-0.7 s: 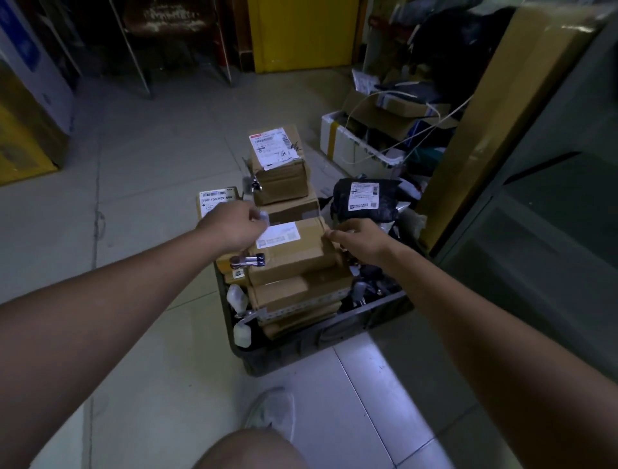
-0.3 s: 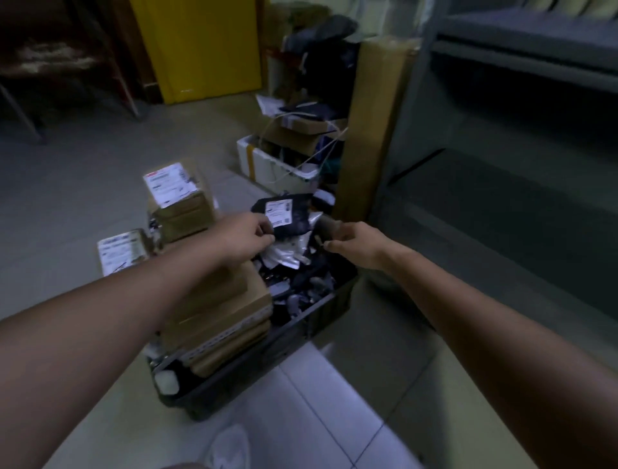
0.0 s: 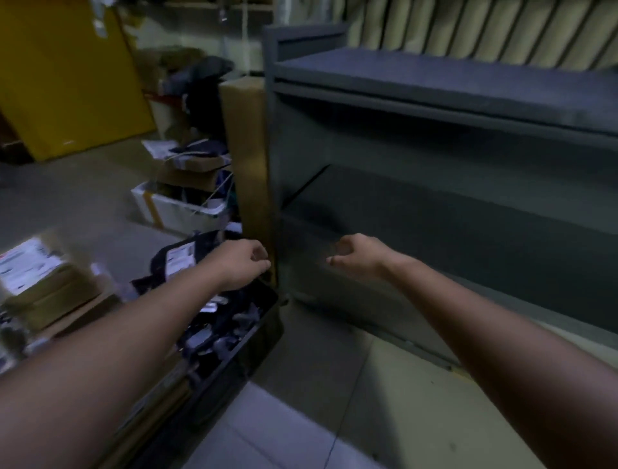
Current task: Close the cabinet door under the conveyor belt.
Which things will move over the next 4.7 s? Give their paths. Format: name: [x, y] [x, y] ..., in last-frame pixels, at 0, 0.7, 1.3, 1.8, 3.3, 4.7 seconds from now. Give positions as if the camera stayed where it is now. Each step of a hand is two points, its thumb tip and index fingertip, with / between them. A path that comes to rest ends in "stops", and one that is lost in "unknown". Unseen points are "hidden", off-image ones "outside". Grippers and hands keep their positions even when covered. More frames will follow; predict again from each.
translucent ribbed cabinet door with yellow handle: [473, 120] [473, 120] [473, 120] [473, 120] outside outside
left hand: [271, 261]/[267, 256] [476, 252]/[461, 241] [565, 192]/[541, 185] [573, 154]/[569, 159] [537, 130]/[558, 128] [551, 173]/[585, 171]
right hand: [326, 258]/[335, 251] [578, 285]/[580, 282] outside outside outside outside

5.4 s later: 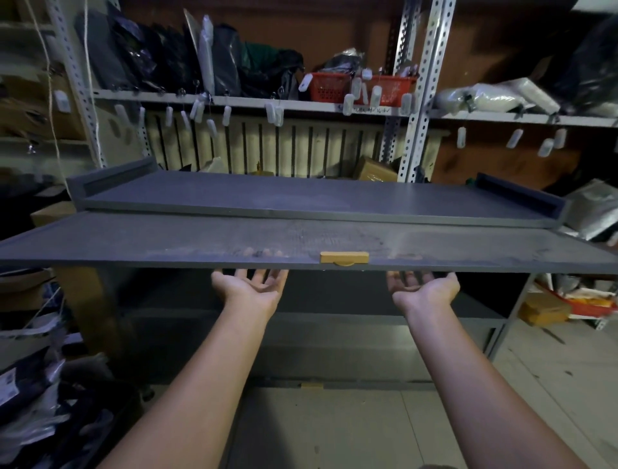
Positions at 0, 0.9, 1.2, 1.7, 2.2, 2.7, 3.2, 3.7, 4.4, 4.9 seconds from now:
translucent ribbed cabinet door with yellow handle: [328, 243] [320, 261] [319, 270] [323, 274] [324, 279] [318, 280] [314, 277] [314, 272] [315, 267] [316, 265]
left hand: [221, 265]/[252, 254] [213, 301]/[253, 286] [220, 313]/[249, 303] [222, 316]/[251, 303] [226, 332]/[257, 316] [230, 338]/[259, 324] [239, 322]/[252, 328] [248, 316]/[252, 321] [250, 310]/[251, 308] [252, 303]/[254, 308]
right hand: [446, 264]/[418, 254] [443, 311]/[413, 293] [438, 324]/[410, 305] [433, 330]/[398, 305] [424, 338]/[393, 320] [409, 346]/[386, 330] [403, 340]/[381, 326] [400, 326]/[377, 324] [389, 313]/[376, 313] [387, 312]/[382, 314]

